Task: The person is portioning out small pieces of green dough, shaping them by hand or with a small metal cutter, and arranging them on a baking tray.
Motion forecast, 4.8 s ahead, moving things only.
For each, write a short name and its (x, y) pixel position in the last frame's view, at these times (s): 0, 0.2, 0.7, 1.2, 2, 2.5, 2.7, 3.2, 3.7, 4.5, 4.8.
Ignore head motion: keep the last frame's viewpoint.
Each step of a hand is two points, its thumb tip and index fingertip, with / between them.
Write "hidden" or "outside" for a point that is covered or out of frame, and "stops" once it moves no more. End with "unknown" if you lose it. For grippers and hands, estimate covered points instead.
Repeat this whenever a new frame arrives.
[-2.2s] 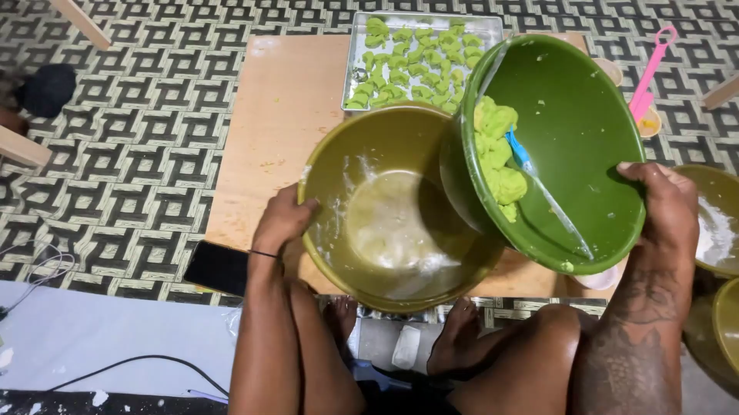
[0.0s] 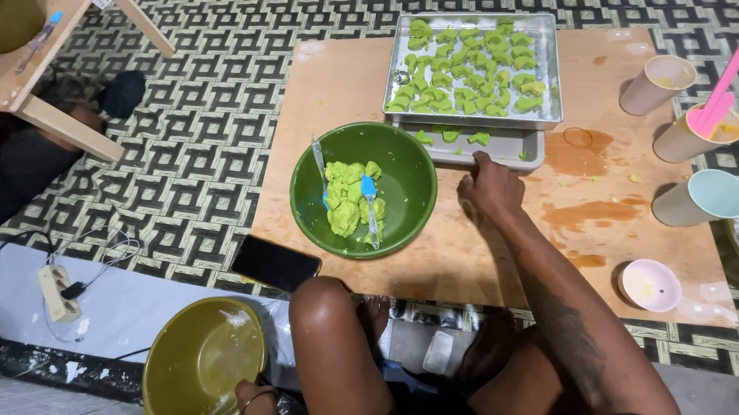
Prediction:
green mixing bowl: (363, 189) (363, 189) (357, 187) (356, 199) (350, 197) stops
square silver baking tray: (475, 68) (475, 68) (460, 66) (455, 69) (378, 61) (317, 90) (308, 102) (313, 108) (328, 92) (338, 91) (338, 91)
left hand: (237, 386)/(228, 411) (212, 335)/(190, 349) (326, 226)/(304, 220) (313, 235)/(294, 222) (284, 184)/(261, 189) (261, 133)/(267, 138) (262, 148)/(262, 151) (287, 149)/(278, 150) (324, 148)/(319, 160) (275, 166)/(288, 173) (252, 206)/(254, 190)
right hand: (468, 177)/(475, 158) (471, 178)/(479, 159) (488, 106)/(486, 129) (480, 118)/(477, 123) (415, 99)/(415, 105) (378, 102)/(377, 111) (369, 101)/(368, 113) (381, 102)/(382, 103) (441, 147)/(434, 142) (461, 143)/(470, 155) (503, 102)/(498, 67)

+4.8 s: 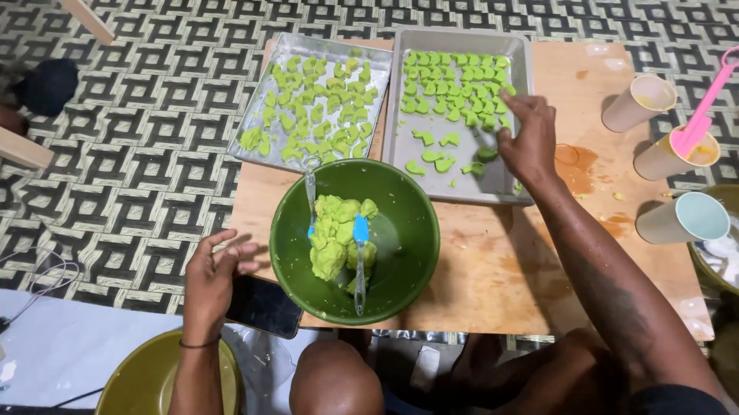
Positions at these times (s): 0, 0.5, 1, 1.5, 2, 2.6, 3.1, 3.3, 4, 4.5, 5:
green mixing bowl: (354, 241) (361, 240) (344, 248) (228, 239) (295, 256) (344, 282) (347, 279) (351, 279) (354, 254) (355, 252) (347, 240)
gray rectangular tray: (460, 115) (473, 111) (480, 114) (488, 121) (477, 134) stops
small metal cutter: (253, 131) (253, 131) (253, 131) (253, 131) (253, 131) (253, 131) (246, 129) (263, 112) (476, 227) (488, 232) (514, 259)
left hand: (232, 251)/(234, 230) (292, 268)/(286, 252) (283, 268)/(287, 260) (134, 284)/(146, 292) (216, 287)/(225, 285) (267, 297)/(270, 295) (270, 296)/(289, 277) (271, 298)/(287, 286) (290, 287)/(291, 261) (285, 292)/(284, 274) (287, 283)/(282, 261)
right hand: (507, 133)/(502, 96) (472, 178)/(480, 181) (498, 202)/(503, 190) (526, 205)/(529, 193) (449, 170)/(448, 166) (313, 164)/(301, 148) (313, 153)/(302, 145) (338, 136)/(336, 122) (500, 213)/(506, 180) (508, 215)/(512, 186) (507, 240)/(507, 212)

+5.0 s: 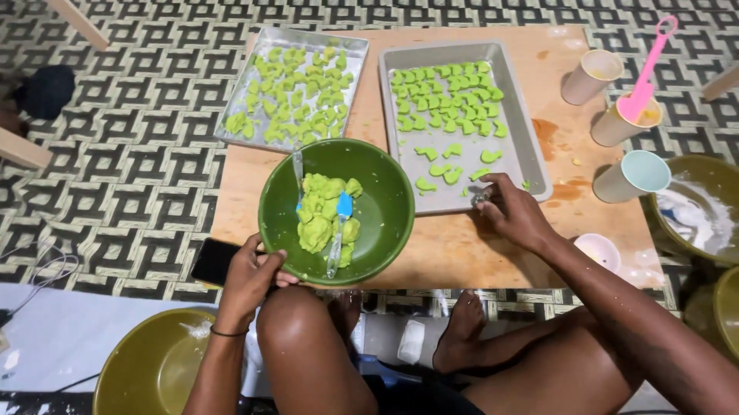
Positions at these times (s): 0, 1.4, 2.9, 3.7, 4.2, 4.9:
small metal cutter: (482, 198) (224, 150) (227, 151) (232, 152) (227, 150) (241, 150)
green dough crescent: (426, 152) (426, 152) (438, 140) (435, 133) stops
left hand: (281, 253)/(276, 235) (207, 156)/(196, 145) (206, 167)/(195, 153) (214, 167)/(203, 153) (207, 165)/(197, 150) (222, 164)/(212, 152)
right hand: (485, 208)/(484, 181) (469, 156)/(473, 154) (445, 144)/(441, 137) (447, 166)/(456, 164) (474, 145)/(475, 145) (456, 142)/(464, 131)

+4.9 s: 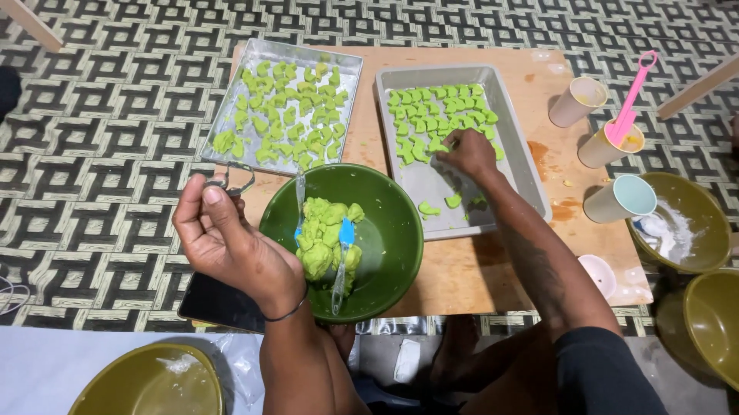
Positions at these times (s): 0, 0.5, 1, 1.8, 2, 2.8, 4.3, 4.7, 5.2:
small metal cutter: (233, 179) (236, 177) (240, 179) (244, 174) (247, 175) (248, 175) (252, 174) stops
green dough crescent: (428, 209) (428, 209) (428, 209) (428, 209) (428, 209) (428, 209) (439, 206) (499, 147) (495, 156)
left hand: (213, 195)/(199, 181) (215, 193)/(201, 179) (220, 193)/(208, 179) (221, 189)/(210, 175) (225, 189)/(213, 175) (225, 188)/(215, 173) (231, 187)/(220, 171) stops
right hand: (441, 160)/(448, 149) (496, 182)/(491, 168) (484, 191)/(492, 177) (469, 206)/(454, 182) (464, 210)/(455, 192) (495, 194)/(485, 176) (428, 216)/(436, 205) (494, 149)/(504, 155) (519, 160)/(513, 153)

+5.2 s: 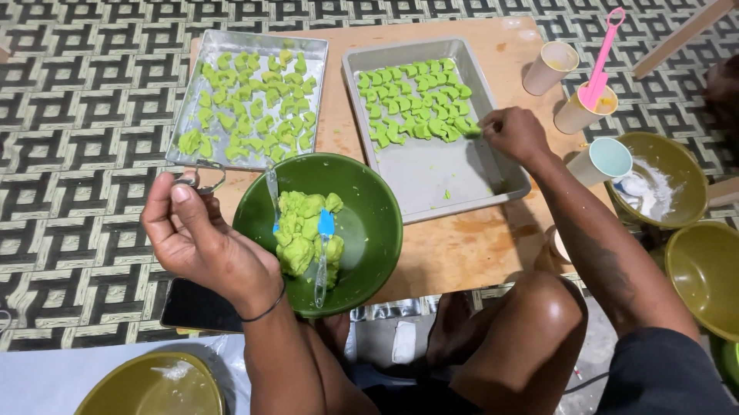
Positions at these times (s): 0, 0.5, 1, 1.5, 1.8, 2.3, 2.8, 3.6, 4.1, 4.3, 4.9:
small metal cutter: (203, 178) (237, 177) (308, 180) (285, 173) (279, 173) (272, 170) (275, 169) (274, 168) (279, 167) stops
blue spatula with clear handle: (323, 254) (323, 254) (312, 265) (329, 278) stops
left hand: (180, 192)/(167, 179) (215, 179)/(200, 170) (294, 175)/(277, 158) (267, 169)/(253, 154) (260, 168)/(247, 155) (253, 168)/(243, 155) (256, 166)/(246, 154) (253, 164)/(243, 153) (259, 163)/(249, 153) stops
right hand: (493, 135)/(486, 129) (434, 170)/(445, 168) (347, 231)/(330, 228) (341, 240)/(339, 236) (326, 211)/(316, 195) (322, 224)/(321, 196) (319, 227)/(328, 208) (318, 224)/(327, 212) (295, 223)/(309, 199) (301, 234)/(307, 203) (322, 245)/(306, 211)

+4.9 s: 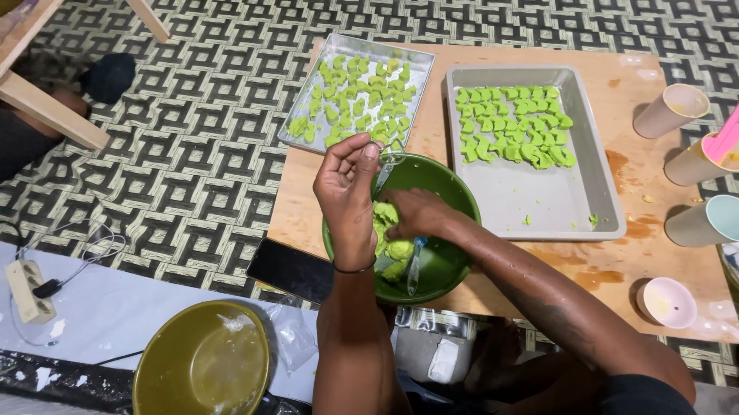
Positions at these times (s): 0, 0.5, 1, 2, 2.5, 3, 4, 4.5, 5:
green mixing bowl: (402, 228) (402, 228) (402, 228) (402, 233) (404, 227) (408, 217) (420, 207) stops
gray rectangular tray: (530, 150) (530, 150) (530, 150) (530, 150) (530, 150) (530, 150) (563, 168) (594, 189) (611, 206)
small metal cutter: (390, 152) (385, 149) (383, 148) (413, 162) (421, 161) (433, 162) (455, 159) (504, 179) (506, 185)
lump of green dough: (386, 216) (397, 211) (408, 207) (513, 207) stops
left hand: (376, 146)/(367, 136) (369, 144)/(361, 133) (367, 142)/(359, 132) (401, 152)/(392, 140) (408, 153)/(398, 140) (421, 162)/(413, 145) (444, 150)/(432, 138) (495, 176)/(485, 159) (498, 182)/(489, 163)
right hand: (393, 239)/(384, 205) (403, 239)/(399, 204) (412, 233)/(401, 196) (482, 239)/(485, 256) (475, 231)/(470, 235) (486, 219)/(478, 230) (549, 274)/(543, 264) (529, 299)/(523, 281) (525, 310)/(514, 307)

